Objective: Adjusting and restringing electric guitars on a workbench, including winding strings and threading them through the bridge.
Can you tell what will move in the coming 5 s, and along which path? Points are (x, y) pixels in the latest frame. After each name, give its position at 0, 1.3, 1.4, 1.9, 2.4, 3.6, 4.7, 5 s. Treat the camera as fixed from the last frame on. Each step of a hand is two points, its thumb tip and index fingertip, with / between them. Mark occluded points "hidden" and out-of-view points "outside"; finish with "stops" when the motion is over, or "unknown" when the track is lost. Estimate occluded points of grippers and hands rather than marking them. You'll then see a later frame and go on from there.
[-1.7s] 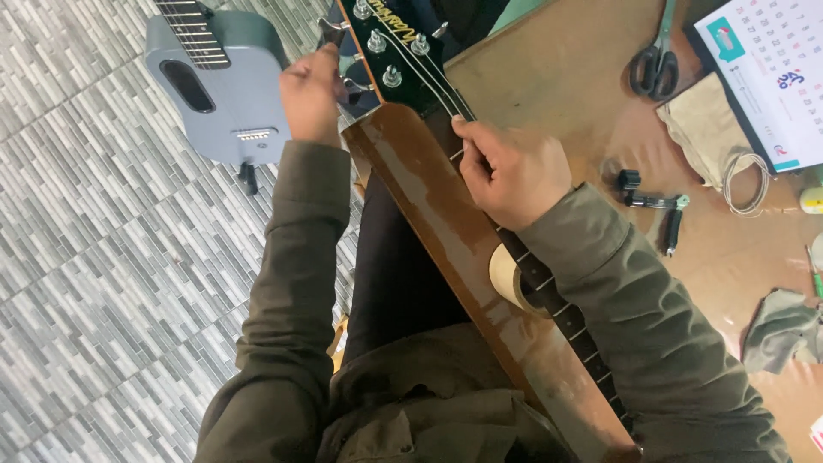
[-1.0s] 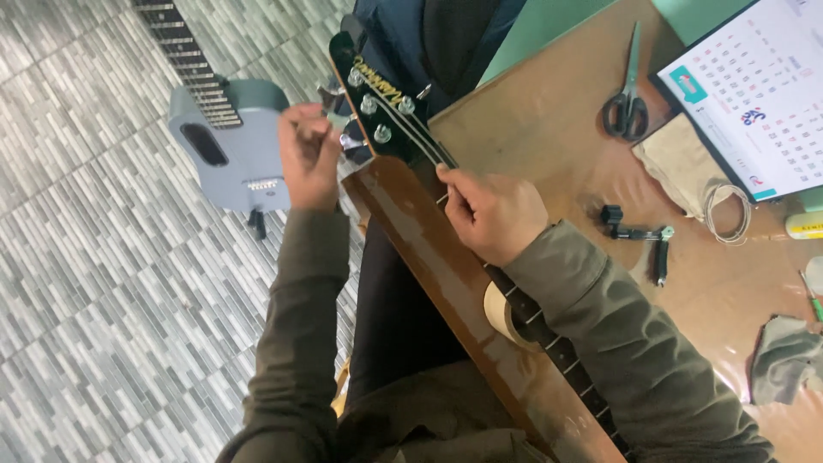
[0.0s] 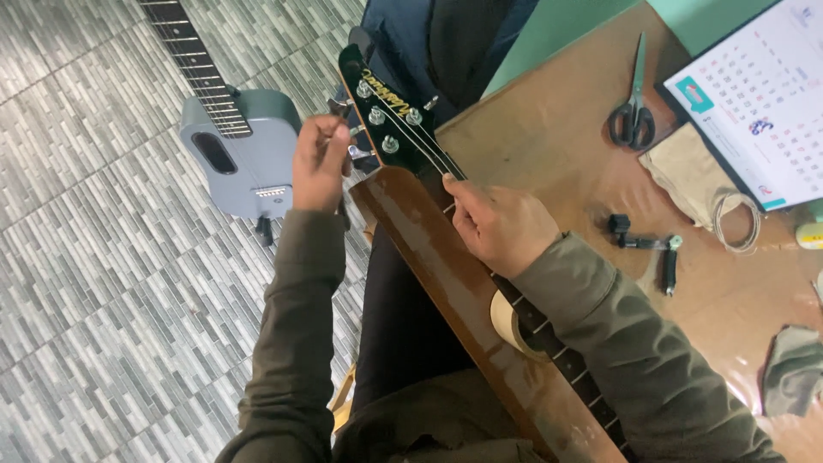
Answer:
left hand: (342, 128)/(347, 130) (338, 122)/(347, 150) (343, 122)/(341, 146) (337, 123)/(340, 143) (343, 118)/(340, 154) (335, 125)/(336, 120) (331, 114)/(341, 138) (350, 142)/(342, 110)
right hand: (461, 201)/(447, 192) (477, 221)/(448, 196) (481, 220)/(449, 186) (480, 223)/(447, 183) (487, 228)/(448, 181) (496, 233)/(462, 190) (518, 259)/(500, 237) (533, 271)/(506, 245)

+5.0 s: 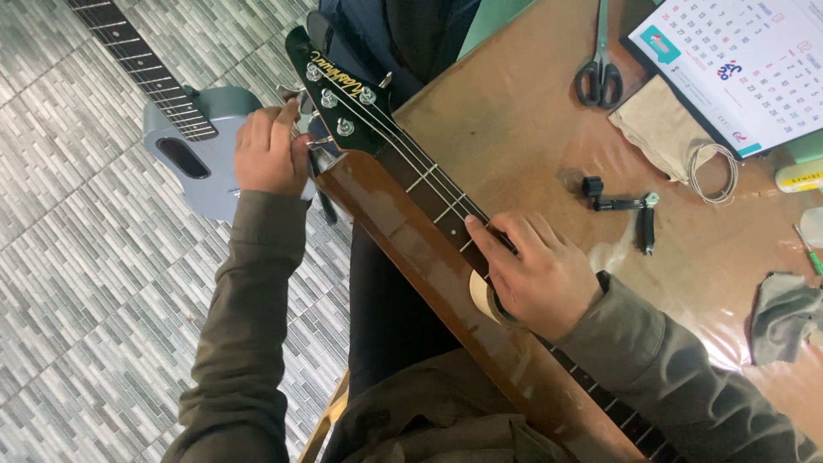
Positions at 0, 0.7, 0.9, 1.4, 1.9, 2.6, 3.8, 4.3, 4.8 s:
left hand: (306, 134)/(294, 101) (302, 125)/(300, 123) (291, 109)/(304, 132) (296, 106)/(300, 140) (300, 122)/(301, 122) (295, 121)/(300, 122) (305, 130)/(297, 106) (304, 140)/(293, 117) (277, 110)/(300, 145)
right hand: (498, 247)/(467, 223) (504, 248)/(467, 224) (502, 245)/(466, 224) (500, 244)/(465, 224) (500, 242)/(467, 220) (501, 246)/(468, 222) (503, 240)/(468, 221) (503, 239)/(468, 219) (500, 238)/(469, 206)

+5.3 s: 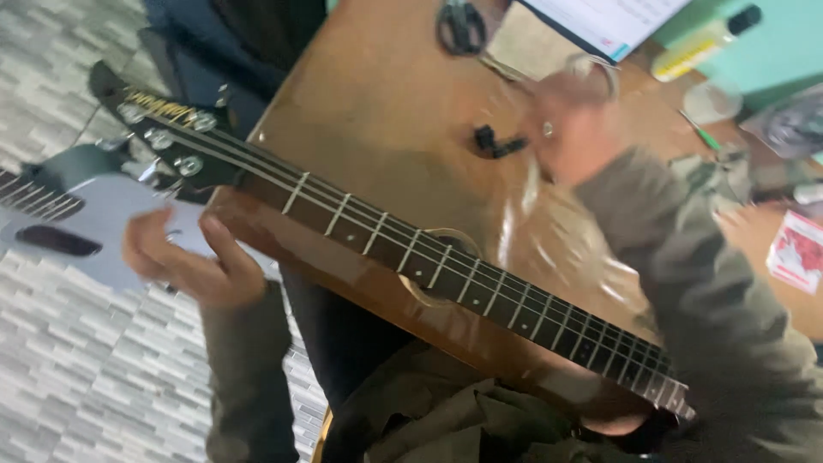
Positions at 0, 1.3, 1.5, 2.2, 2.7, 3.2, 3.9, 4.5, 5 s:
silver bass string: (592, 80) outside outside outside outside outside outside outside outside
left hand: (200, 219)/(173, 211) (762, 378)/(755, 352) (806, 459)/(800, 441) (807, 447)/(786, 419) (782, 419)/(770, 393) (784, 393)/(769, 353) (759, 377)/(753, 393) (744, 357)/(739, 378) (752, 366)/(752, 383)
right hand: (533, 114)/(517, 85) outside outside outside outside outside outside/(819, 404) (806, 462)/(804, 453) outside/(817, 455)

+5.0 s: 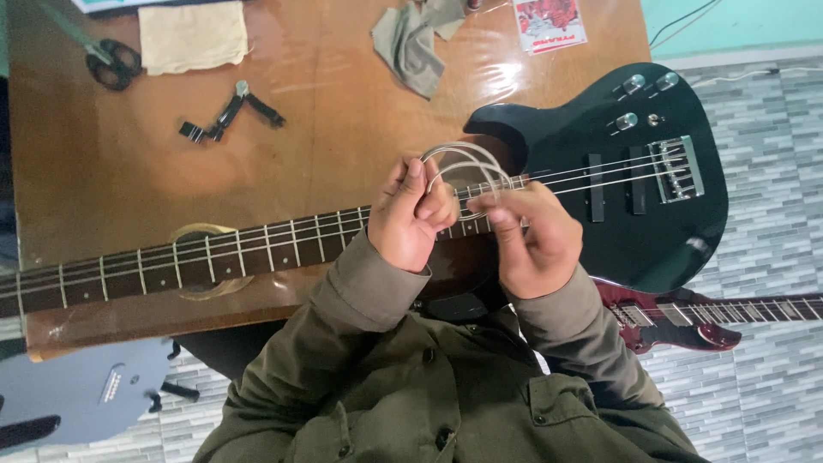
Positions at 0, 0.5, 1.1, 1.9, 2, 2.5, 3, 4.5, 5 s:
silver bass string: (463, 177) (473, 187) (476, 181) (388, 205) (388, 208) (410, 210) (428, 198) (368, 109) (784, 116)
left hand: (415, 164)/(433, 176) (437, 179)/(459, 184) (403, 157)/(433, 174) (327, 168)/(391, 132) (337, 186)/(395, 135) (393, 197)/(453, 153) (453, 213)/(474, 169) (367, 202)/(401, 178) (690, 164)/(720, 150)
right hand: (489, 207)/(478, 200) (505, 183)/(507, 173) (598, 166)/(594, 151) (467, 312)/(458, 272) (455, 328)/(458, 313) (436, 260)/(447, 238) (473, 212)/(469, 210) (778, 171)/(743, 168) unknown

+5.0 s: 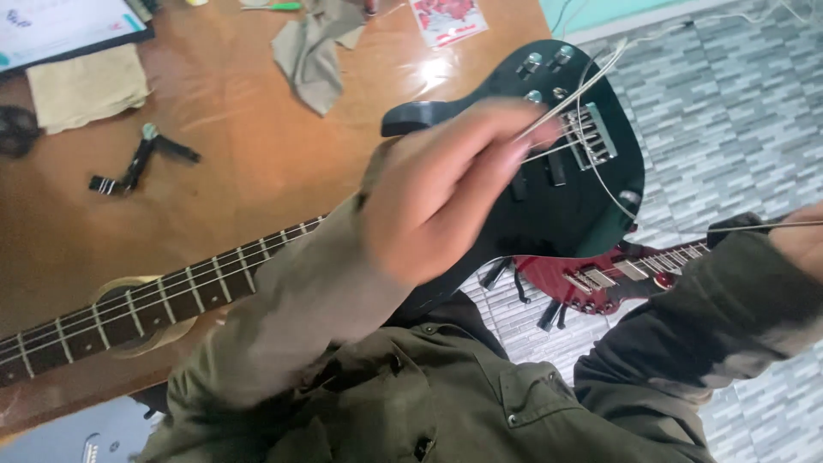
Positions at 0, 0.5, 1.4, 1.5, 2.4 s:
silver bass string: (585, 90) (639, 109) (675, 122) (674, 118) (643, 128)

